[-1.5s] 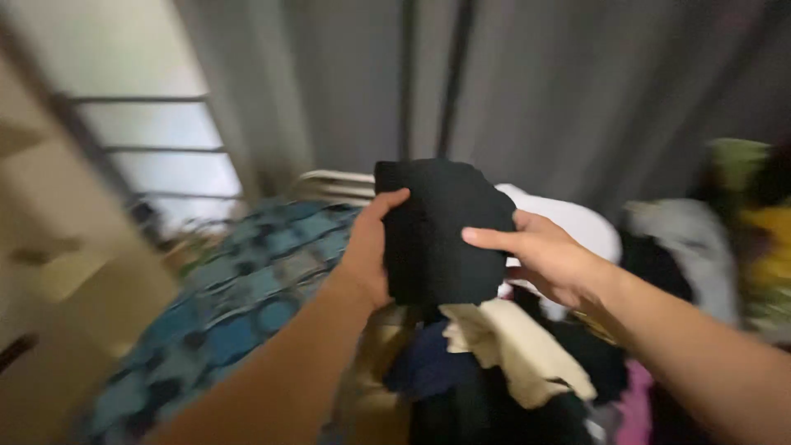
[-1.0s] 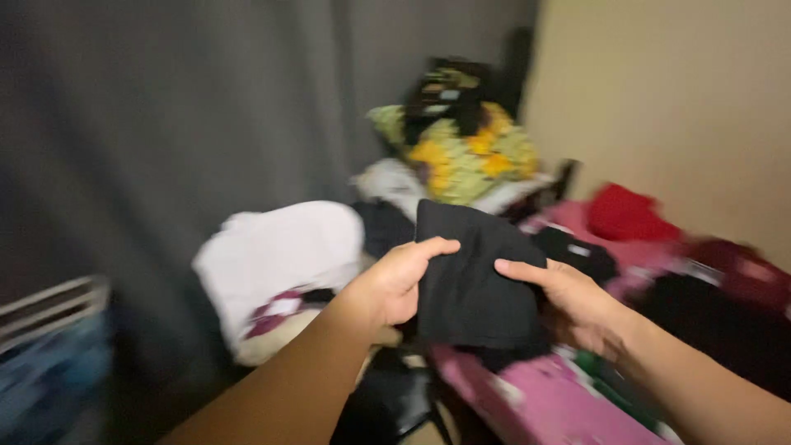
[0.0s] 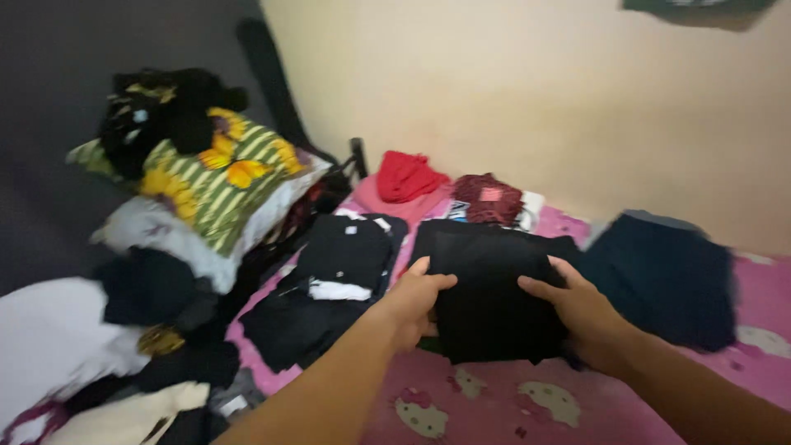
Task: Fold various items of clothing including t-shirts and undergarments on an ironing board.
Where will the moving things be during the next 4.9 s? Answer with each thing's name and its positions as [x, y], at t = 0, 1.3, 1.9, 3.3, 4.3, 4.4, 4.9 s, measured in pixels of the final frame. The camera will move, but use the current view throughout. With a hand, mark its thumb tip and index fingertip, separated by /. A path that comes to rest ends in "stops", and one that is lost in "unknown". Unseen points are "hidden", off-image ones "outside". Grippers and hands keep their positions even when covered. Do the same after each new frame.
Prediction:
folded black garment: [497, 294] [349, 260] [359, 270] [381, 251] [388, 254] [385, 254] [375, 251]
left hand: [454, 279]/[444, 260] [328, 262]/[323, 271] [335, 287]/[333, 291] [363, 246]/[351, 252] [367, 251]/[361, 257] [364, 251]/[359, 258] [351, 254]/[357, 265]
right hand: [520, 280]/[526, 263] [399, 225]/[415, 202] [392, 277]/[402, 282] [389, 255]/[398, 268] [397, 246]/[398, 263] [398, 251]/[403, 271] [375, 245]/[381, 253]

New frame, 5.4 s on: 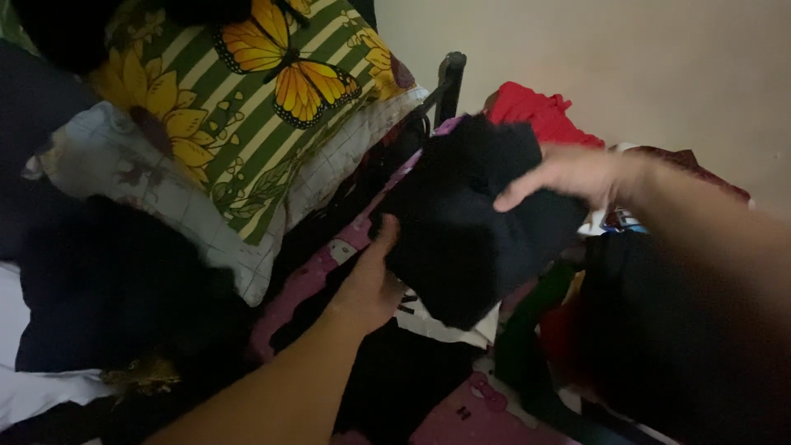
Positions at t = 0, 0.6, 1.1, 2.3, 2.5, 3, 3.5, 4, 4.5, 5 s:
folded black garment: [470, 222] [452, 244] [464, 253] [419, 254] [429, 253] [459, 262] [451, 268] [479, 274] [496, 361] [538, 394]
stack of folded black and white garments: [445, 324] [445, 324] [445, 324] [448, 254] [453, 260] [472, 279] [472, 298] [531, 353] outside outside
left hand: [388, 219]/[419, 223] [408, 229]/[441, 216] [414, 231]/[437, 231] [372, 233]/[395, 250] [394, 220]/[409, 239] [452, 225]/[439, 245] [438, 229]/[452, 257] [460, 283]/[457, 299] [562, 437]/[538, 426] outside
right hand: [505, 204]/[488, 195] [477, 210]/[478, 184] [496, 222]/[487, 252] [428, 224]/[475, 196] [442, 219]/[456, 210] [492, 241]/[483, 259] [489, 251]/[473, 261] [588, 327]/[547, 283] [658, 442]/[593, 433] outside

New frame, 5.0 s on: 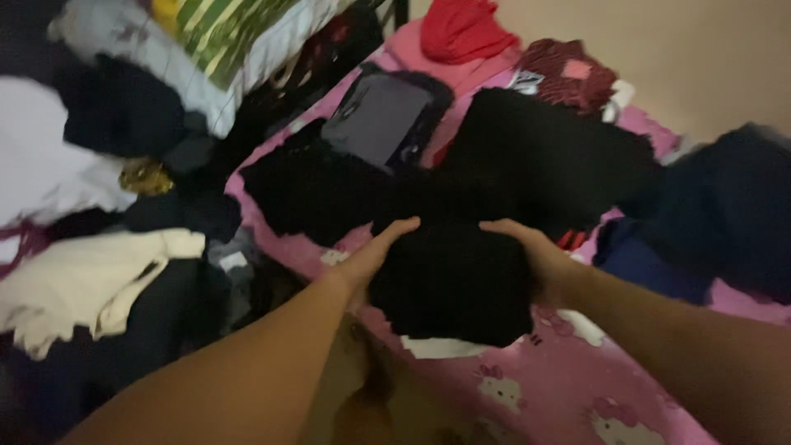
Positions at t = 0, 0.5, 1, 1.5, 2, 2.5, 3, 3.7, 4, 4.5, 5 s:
folded black garment: [451, 266] [452, 247] [440, 237] [442, 227] [442, 227] [442, 227] [442, 227] hidden hidden hidden hidden
stack of folded black and white garments: [447, 309] [453, 288] [430, 264] [392, 238] [392, 238] [392, 238] [392, 238] [392, 238] [392, 238] hidden hidden
black t-shirt with yellow print: [151, 192] [151, 192] [151, 192] [151, 192] [151, 192] [151, 192] [151, 192] [151, 226] [150, 229] [40, 272] outside
left hand: [416, 221]/[416, 245] [409, 241]/[422, 256] [382, 235]/[412, 241] [317, 285]/[328, 277] [61, 438]/[115, 425] outside outside [69, 232]/[96, 227] [85, 215]/[114, 223] outside outside
right hand: [488, 221]/[470, 246] [448, 226]/[441, 218] [389, 264]/[389, 212] [388, 341]/[395, 286] [226, 395]/[235, 377] [74, 381]/[114, 362] [201, 249]/[164, 245] [93, 226]/[121, 221] [71, 227]/[97, 227] outside/[13, 251] outside

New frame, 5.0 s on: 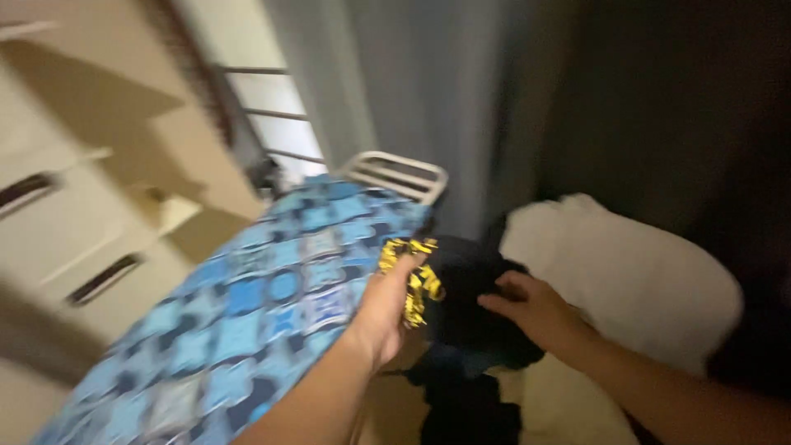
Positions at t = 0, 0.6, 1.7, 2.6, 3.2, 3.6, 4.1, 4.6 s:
black t-shirt with yellow print: [460, 297] [209, 356] outside outside [175, 200] [111, 208] [91, 219] [124, 213]
left hand: [421, 255]/[436, 261] outside/[11, 319] outside unknown
right hand: [483, 301]/[495, 295] [197, 288]/[240, 342] outside [167, 217]/[166, 206] [132, 16]/[128, 34] outside outside [246, 92]/[251, 84]

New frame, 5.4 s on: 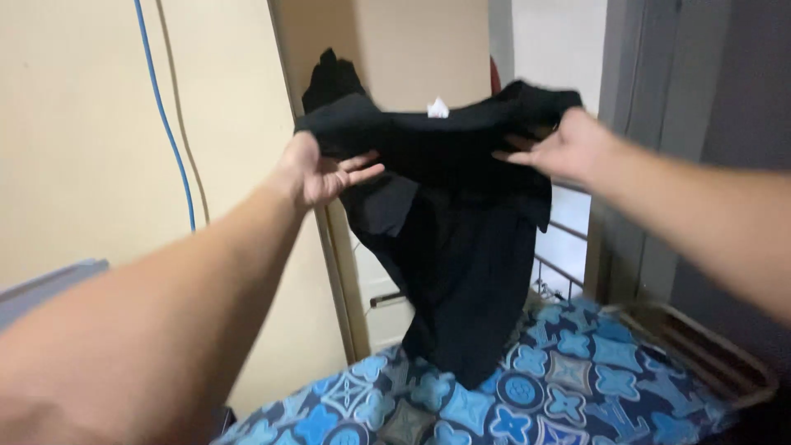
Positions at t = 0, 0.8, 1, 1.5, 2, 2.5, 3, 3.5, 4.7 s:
black t-shirt with yellow print: [451, 222] [407, 222] [405, 214] [430, 206] [446, 209] [458, 202] [469, 212] [437, 180] [414, 273]
left hand: [325, 125]/[359, 132] [248, 129]/[243, 129] [248, 118]/[255, 128] [278, 118]/[267, 126] [293, 114]/[284, 117] [315, 112]/[305, 112] [390, 53]/[416, 83] unknown
right hand: [561, 98]/[531, 108] [567, 112]/[567, 124] [556, 82]/[545, 86] [571, 59]/[573, 59] [582, 77]/[593, 77] [599, 92]/[612, 95] [474, 208]/[477, 177] [455, 230]/[469, 224] [566, 198]/[562, 198]

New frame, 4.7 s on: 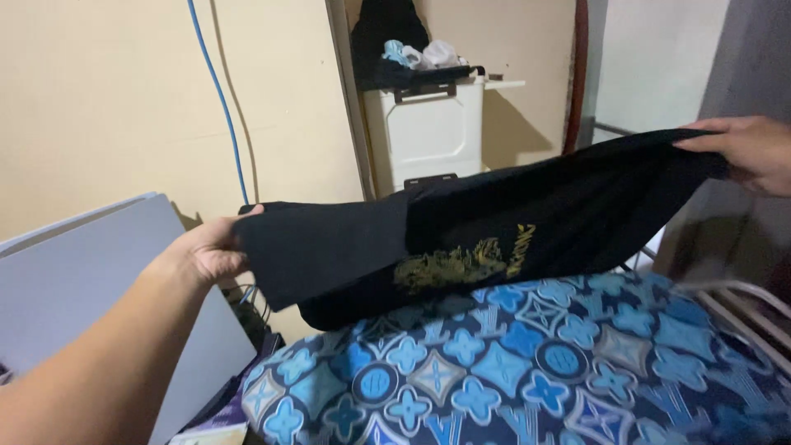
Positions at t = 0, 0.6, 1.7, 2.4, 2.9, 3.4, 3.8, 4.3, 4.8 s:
black t-shirt with yellow print: [476, 235] [490, 346] [448, 305] [439, 298] [435, 296] [436, 288] [441, 298] [438, 234] [465, 331]
left hand: [261, 209]/[275, 222] [302, 352]/[330, 378] [275, 296]/[288, 299] [301, 294]/[308, 307] [295, 299]/[301, 311] [299, 296]/[308, 307] [308, 295]/[317, 313] [283, 227]/[307, 233] [289, 373]/[293, 391]
right hand: [681, 151]/[673, 150] [729, 360]/[735, 357] [589, 256]/[597, 260] [567, 281]/[576, 287] [552, 267]/[569, 285] [560, 260]/[579, 273] [567, 279]/[580, 291] [608, 217]/[612, 225] [662, 340]/[678, 338]

